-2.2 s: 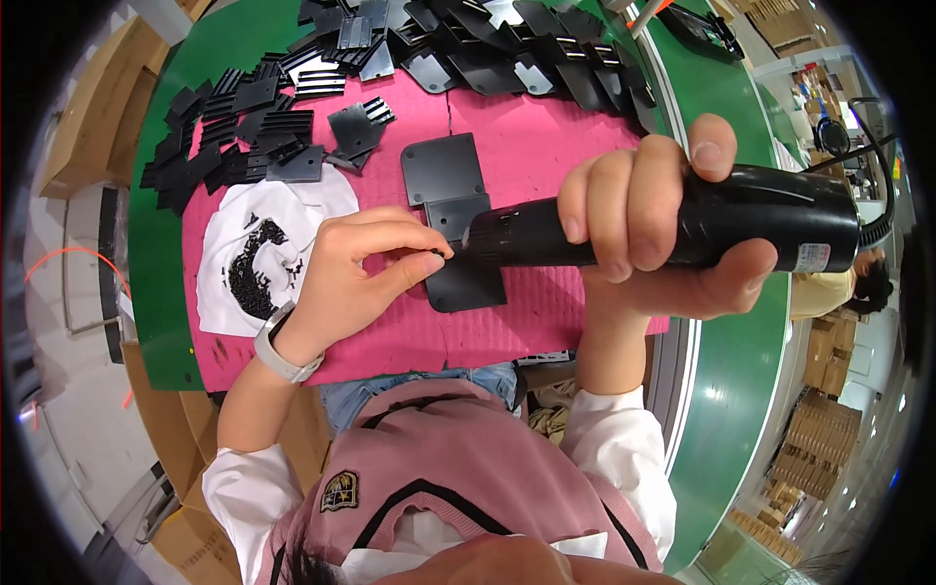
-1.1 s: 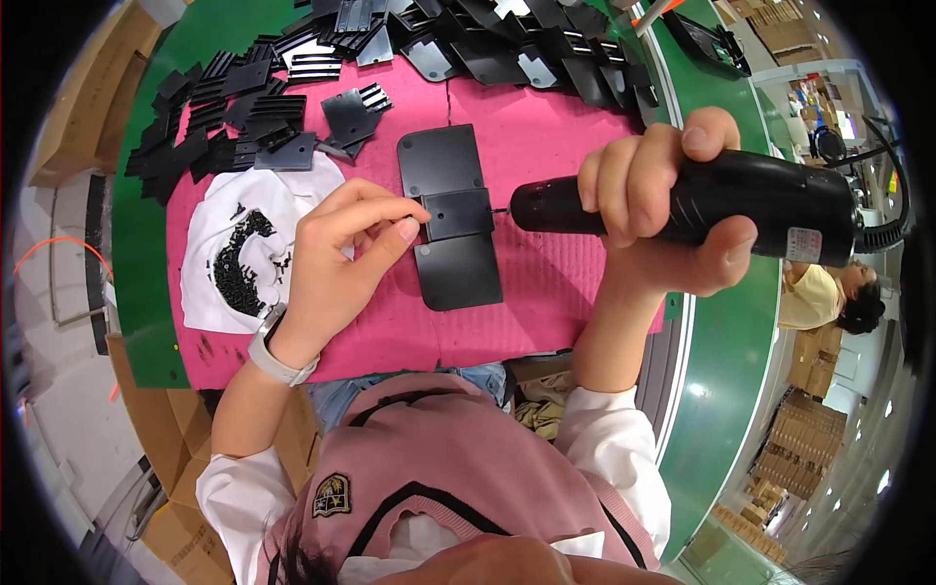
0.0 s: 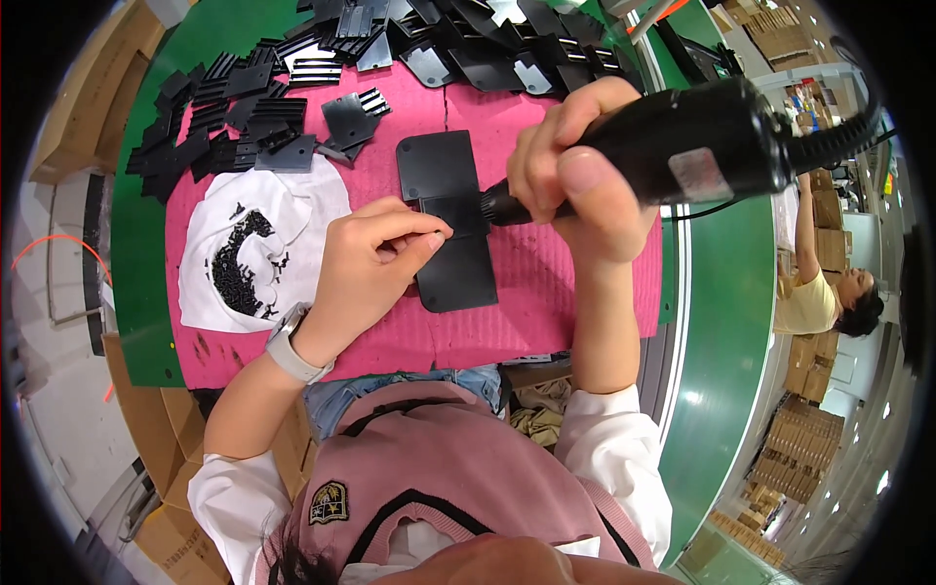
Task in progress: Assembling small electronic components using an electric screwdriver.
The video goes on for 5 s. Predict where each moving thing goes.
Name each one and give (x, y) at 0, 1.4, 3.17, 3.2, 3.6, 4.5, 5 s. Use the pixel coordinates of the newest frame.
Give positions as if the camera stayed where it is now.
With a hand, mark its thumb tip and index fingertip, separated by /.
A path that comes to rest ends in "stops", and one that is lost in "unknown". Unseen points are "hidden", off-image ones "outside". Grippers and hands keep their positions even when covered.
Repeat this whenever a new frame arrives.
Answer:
black electric screwdriver: (636, 161) (599, 192) (663, 249) stops
black hinged plastic stand: (446, 221) (444, 222) (443, 295) (441, 300) (307, 329) hidden hidden
left hand: (434, 235)/(441, 231) (404, 218)/(399, 198) (400, 326)/(410, 284) (396, 333)/(406, 291) (266, 341)/(283, 304) (108, 411)/(106, 399) (206, 233)/(231, 196)
right hand: (561, 163)/(561, 120) (675, 225)/(598, 120) (481, 321)/(459, 239) (458, 326)/(437, 262) (356, 391)/(347, 333) (543, 37)/outside (316, 348)/(294, 339)

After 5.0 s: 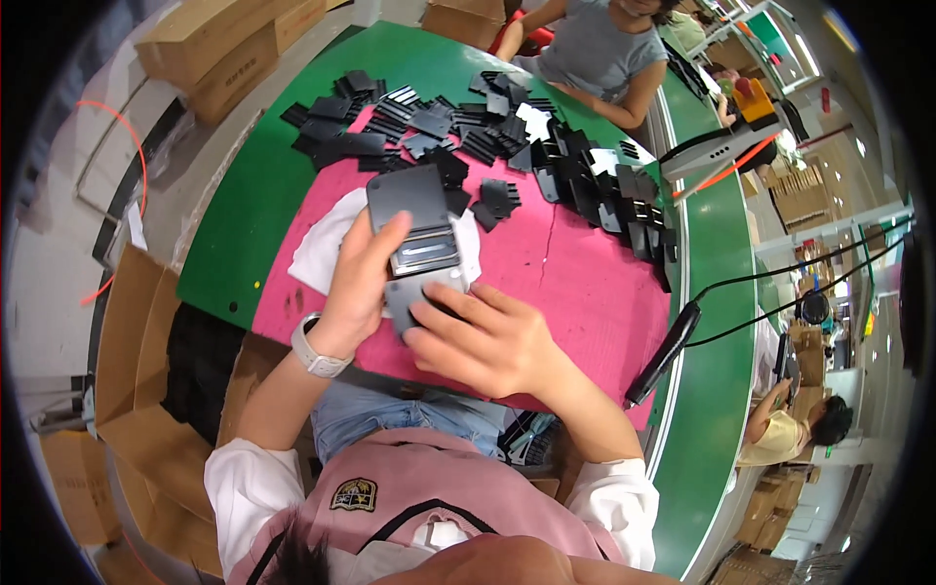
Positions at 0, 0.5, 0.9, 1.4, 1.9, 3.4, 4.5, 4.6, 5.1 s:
black electric screwdriver: (664, 352) (664, 352) (664, 352) (664, 352) (679, 339) (699, 324) (654, 300) (653, 296) (659, 312)
black hinged plastic stand: (420, 252) (438, 238) (482, 249) (505, 308) stops
small black slotted cover plate: (499, 197) (506, 200) (501, 252) (515, 307) (506, 302) hidden (514, 304) stops
left hand: (394, 210)/(416, 199) (417, 195)/(438, 184) (480, 228)/(484, 202) (511, 293)/(508, 269) (406, 234)/(401, 225) (522, 299)/(529, 291) (500, 292)/(484, 264) stops
right hand: (441, 337)/(439, 319) (526, 186)/(529, 173) (520, 250)/(527, 226) (538, 303)/(546, 284) (654, 345)/(657, 339) (727, 339)/(725, 290) (584, 315)/(600, 282) (590, 309)/(603, 279) (612, 337)/(614, 291)

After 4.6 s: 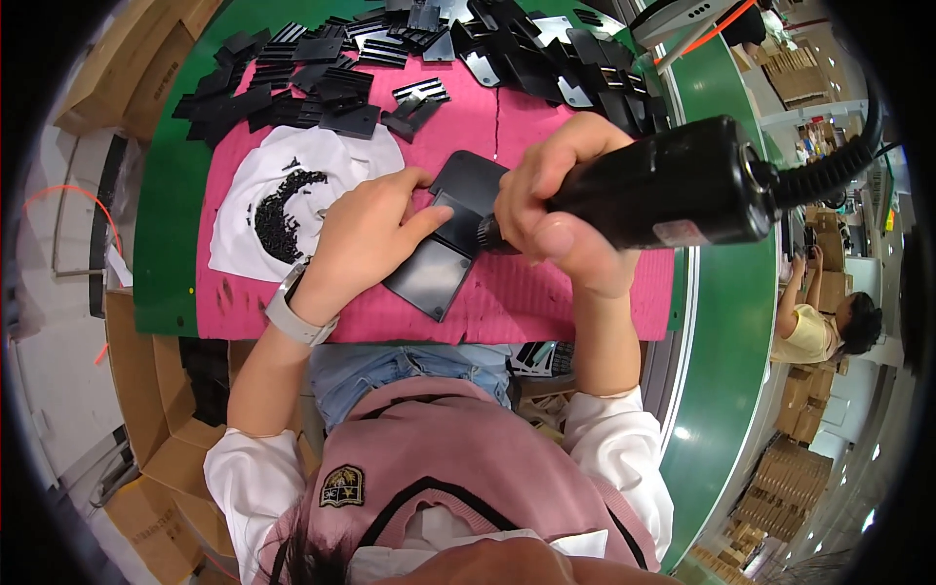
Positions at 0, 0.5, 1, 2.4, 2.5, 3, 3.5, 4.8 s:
black electric screwdriver: (622, 193) (635, 226) (628, 253) (652, 242) (648, 228) (621, 224) (624, 199) (579, 187)
left hand: (444, 214)/(422, 185) (445, 213)/(420, 187) (446, 216)/(429, 193) (294, 185)/(286, 183) (323, 195)/(317, 189) (424, 262)/(428, 253) (439, 239)/(431, 204) (446, 217)/(435, 189)
right hand: (523, 228)/(547, 174) (567, 268)/(562, 190) (556, 295)/(564, 227) (704, 338)/(688, 225) (734, 308)/(704, 191) (748, 280)/(711, 166) (699, 213)/(652, 124) (449, 225)/(472, 163)

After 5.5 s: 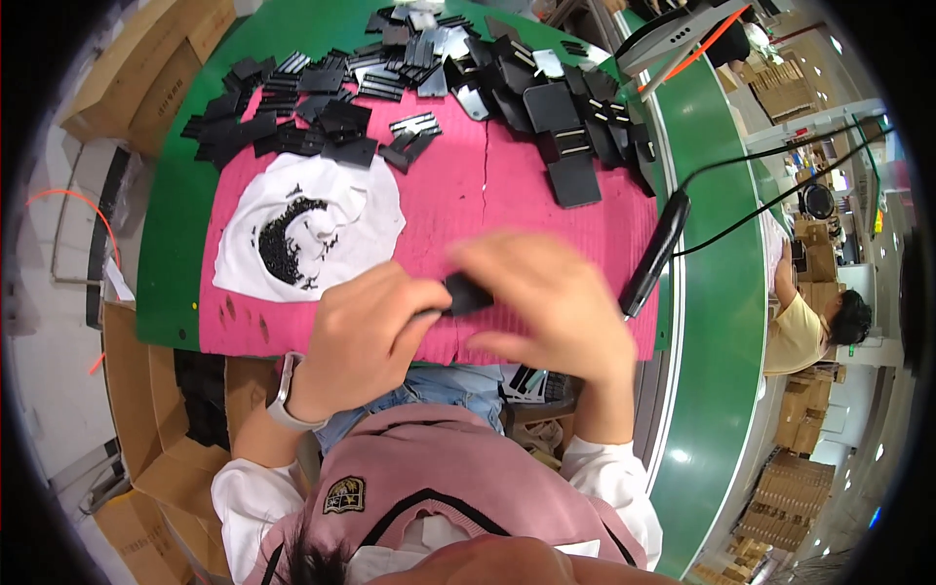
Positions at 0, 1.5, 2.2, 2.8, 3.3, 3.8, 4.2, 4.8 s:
black electric screwdriver: (655, 254) (655, 254) (655, 254) (655, 254) (655, 254) (655, 254) (655, 254) (683, 211)
black hinged plastic stand: (562, 143) (500, 176) (340, 193) (362, 224) (380, 240) (476, 260) stops
small black slotted cover plate: hidden hidden (434, 87) (373, 224) (384, 243) (485, 255) stops
left hand: (421, 311)/(435, 292) (361, 260)/(355, 196) (310, 179)/(339, 161) (341, 196)/(372, 184) (359, 225)/(374, 202) (286, 228)/(277, 220) (279, 207)/(272, 206) (392, 220)/(403, 231)
right hand: (500, 314)/(489, 247) (492, 227)/(542, 166) (440, 100)/(465, 87) (404, 251)/(395, 219) (422, 271)/(416, 244) (519, 274)/(520, 251) (678, 244)/(700, 238) (721, 232)/(673, 141)

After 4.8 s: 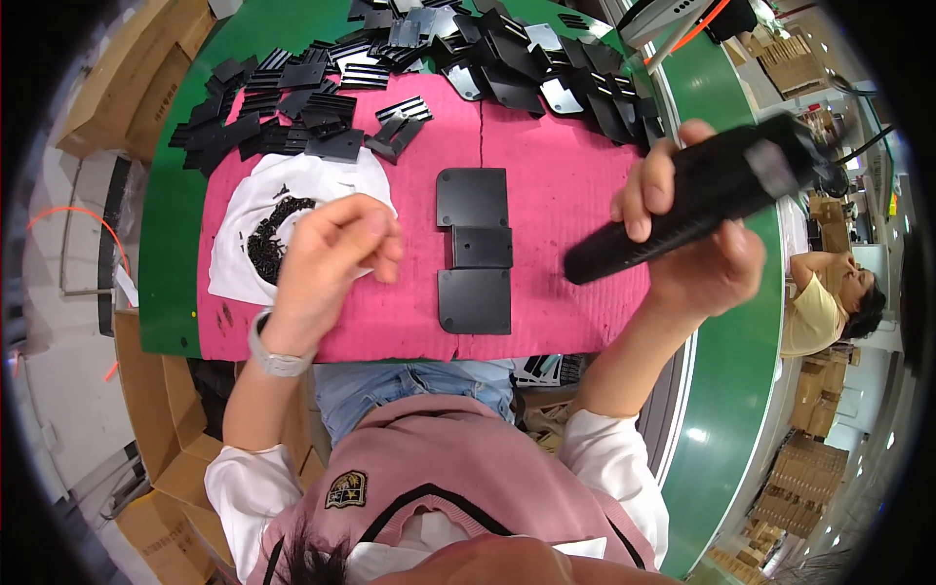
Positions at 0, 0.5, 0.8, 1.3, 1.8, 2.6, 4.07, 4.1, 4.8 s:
black electric screwdriver: (690, 197) (667, 245) (651, 255) (675, 228) (666, 244) (665, 232) (617, 201) (617, 194) (590, 214)
left hand: (376, 219)/(389, 229) (438, 235)/(453, 239) (433, 237)/(442, 229) (435, 246)/(435, 213) (455, 248)/(452, 218) (443, 236)/(433, 208) (463, 251)/(452, 228) (463, 252)/(451, 230) (461, 256)/(444, 235)
right hand: (734, 222)/(677, 118) (784, 313)/(757, 195) (753, 338)/(736, 213) (708, 243)/(663, 165) (588, 258)/(601, 194) (700, 252)/(661, 180) (540, 220)/(537, 153) (529, 219)/(529, 153) (520, 250)/(516, 180)

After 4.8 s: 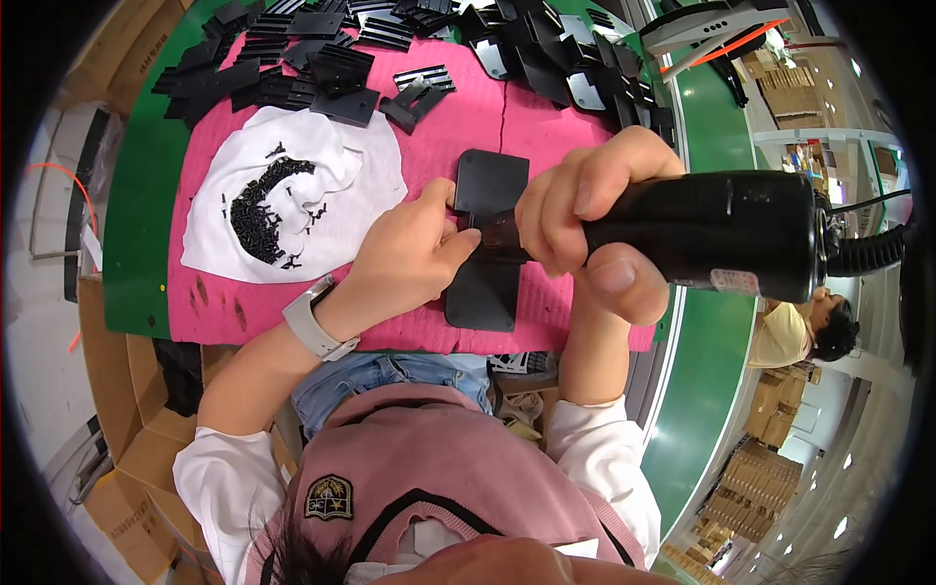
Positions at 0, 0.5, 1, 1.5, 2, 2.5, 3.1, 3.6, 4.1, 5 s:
black electric screwdriver: (658, 231) (706, 279) (681, 260) (681, 260) (681, 260) (681, 260) (681, 260) (681, 260) (681, 260) (671, 247)
black hinged plastic stand: (486, 241) (487, 239) (493, 233) (344, 276) (88, 353) hidden hidden hidden hidden hidden
black hinged plastic stand: hidden hidden hidden hidden hidden (533, 42) (383, 107) (389, 138) (403, 167) (439, 229)
small black slotted cover plate: hidden (420, 86) (420, 86) (420, 86) (420, 86) (420, 86) (441, 85) (451, 128) (414, 158) (449, 221)
left hand: (471, 241)/(453, 215) (482, 251)/(452, 205) (453, 279)/(467, 209) (339, 292)/(339, 221) (68, 360)/(74, 340) (86, 248)/(98, 221) (348, 101)/(368, 69) (365, 120)/(386, 95) (403, 152)/(414, 118) (281, 187)/(267, 177)
right hand: (591, 259)/(595, 180) (717, 301)/(706, 210) (568, 259)/(615, 184) (385, 328)/(427, 290) (535, 56)/(543, 7) (568, 60)/(572, 43) (467, 79)/(453, 41) (457, 132)/(472, 107) (428, 193)/(430, 171) (658, 234)/(699, 235)

